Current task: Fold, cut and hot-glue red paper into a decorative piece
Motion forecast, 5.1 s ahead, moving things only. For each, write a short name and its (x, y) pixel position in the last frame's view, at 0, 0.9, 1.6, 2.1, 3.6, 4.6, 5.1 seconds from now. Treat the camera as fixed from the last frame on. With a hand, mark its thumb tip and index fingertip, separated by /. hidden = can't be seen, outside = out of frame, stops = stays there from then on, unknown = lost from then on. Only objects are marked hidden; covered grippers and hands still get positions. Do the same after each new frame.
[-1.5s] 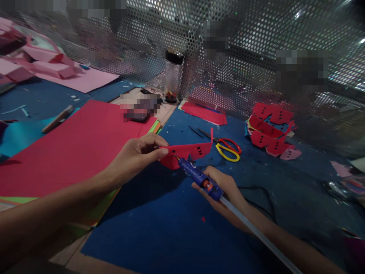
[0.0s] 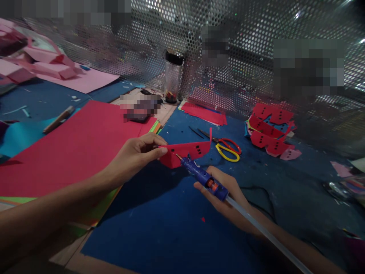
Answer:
red paper glasses with black squares: (185, 151) (165, 119) (165, 120) (166, 120) (185, 152) stops
blue hot glue gun: (205, 179) (220, 162) (208, 163) (208, 162) (203, 183) (201, 181) (199, 183)
left hand: (170, 149)/(167, 152) (146, 125)/(146, 125) (149, 126)/(147, 126) (149, 126)/(148, 127) (169, 149)/(168, 151) stops
right hand: (198, 184)/(208, 189) (208, 171)/(210, 174) (204, 172)/(210, 179) (203, 171)/(208, 177) (211, 192)/(201, 185) (208, 190)/(201, 183) (209, 191)/(199, 184)

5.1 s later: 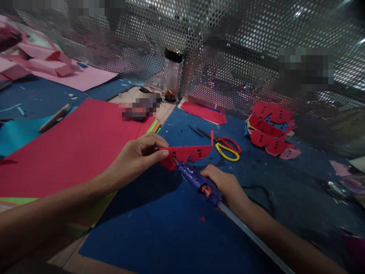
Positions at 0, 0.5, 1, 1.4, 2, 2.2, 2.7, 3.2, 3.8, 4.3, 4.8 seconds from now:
red paper glasses with black squares: (186, 153) (186, 153) (184, 149) (185, 150) (185, 150) (185, 150) (185, 150) (184, 149) (183, 148) (179, 140) (164, 117)
blue hot glue gun: (199, 183) (199, 182) (202, 181) (201, 181) (200, 181) (200, 181) (200, 181) (200, 182) (203, 180) (211, 169) (213, 160)
left hand: (171, 151)/(169, 153) (170, 151)/(169, 153) (169, 147)/(167, 150) (169, 148)/(166, 151) (169, 148)/(167, 151) (170, 148)/(166, 151) (169, 148)/(167, 151) (169, 148)/(166, 150) (169, 147)/(166, 150) (162, 140)/(162, 142) (145, 124)/(145, 126)
right hand: (209, 190)/(199, 184) (206, 189)/(199, 184) (202, 189)/(202, 185) (203, 190)/(202, 186) (204, 189)/(204, 187) (206, 190)/(204, 187) (209, 191)/(205, 187) (206, 190)/(206, 188) (203, 189)/(204, 185) (202, 179)/(206, 182) (205, 167)/(208, 172)

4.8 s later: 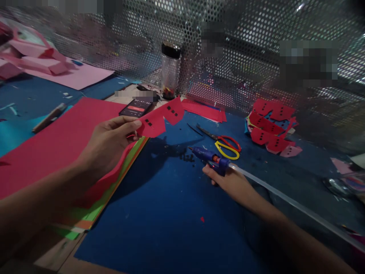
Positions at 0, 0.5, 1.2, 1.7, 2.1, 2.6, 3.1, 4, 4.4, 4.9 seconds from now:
red paper glasses with black squares: (161, 116) (163, 117) (165, 120) (170, 129) (176, 137) (182, 145) stops
blue hot glue gun: (212, 159) (207, 159) (206, 158) (212, 163) (211, 167) (205, 173) (205, 173) (205, 175) stops
left hand: (142, 123)/(141, 125) (144, 124)/(144, 126) (147, 126)/(148, 128) (152, 132)/(152, 133) (160, 138)/(159, 142) (165, 145)/(164, 150) stops
right hand: (204, 166)/(207, 171) (201, 168)/(207, 174) (201, 167)/(206, 174) (202, 172)/(207, 178) (200, 178)/(206, 184) (195, 182)/(200, 185) stops

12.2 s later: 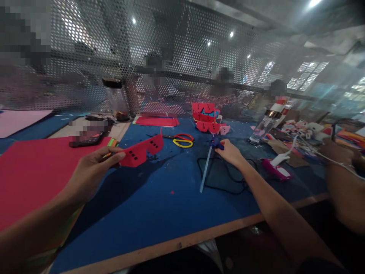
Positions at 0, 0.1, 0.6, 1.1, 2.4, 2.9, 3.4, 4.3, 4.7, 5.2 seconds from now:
red paper glasses with black squares: hidden (143, 148) (146, 151) (153, 157) (167, 160) (163, 165) (175, 158) (172, 160) (172, 165) (173, 165)
right hand: (216, 148)/(220, 143) (217, 148)/(220, 143) (217, 146)/(222, 142) (213, 143)/(213, 137) (188, 145)/(185, 151) (186, 148)/(184, 154) (189, 146)/(188, 149) (189, 148)/(187, 154) (185, 152)/(183, 159) (180, 157)/(178, 161)

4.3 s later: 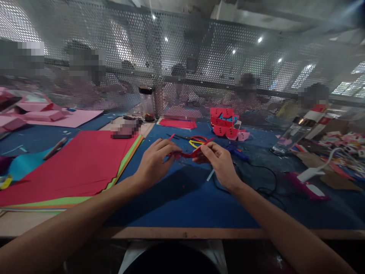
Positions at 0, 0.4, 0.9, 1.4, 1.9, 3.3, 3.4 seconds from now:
red paper glasses with black squares: (186, 155) (186, 160) (187, 161) (185, 161) (183, 161) (175, 161) (175, 161)
left hand: (175, 152)/(182, 152) (175, 154)/(182, 154) (176, 154)/(183, 154) (178, 156)/(184, 156) (187, 162)/(187, 159) (187, 162)/(188, 166) (186, 162)/(188, 166)
right hand: (202, 146)/(200, 152) (198, 149)/(196, 156) (193, 153)/(192, 158) (190, 155)/(190, 159) (187, 158)/(189, 163) stops

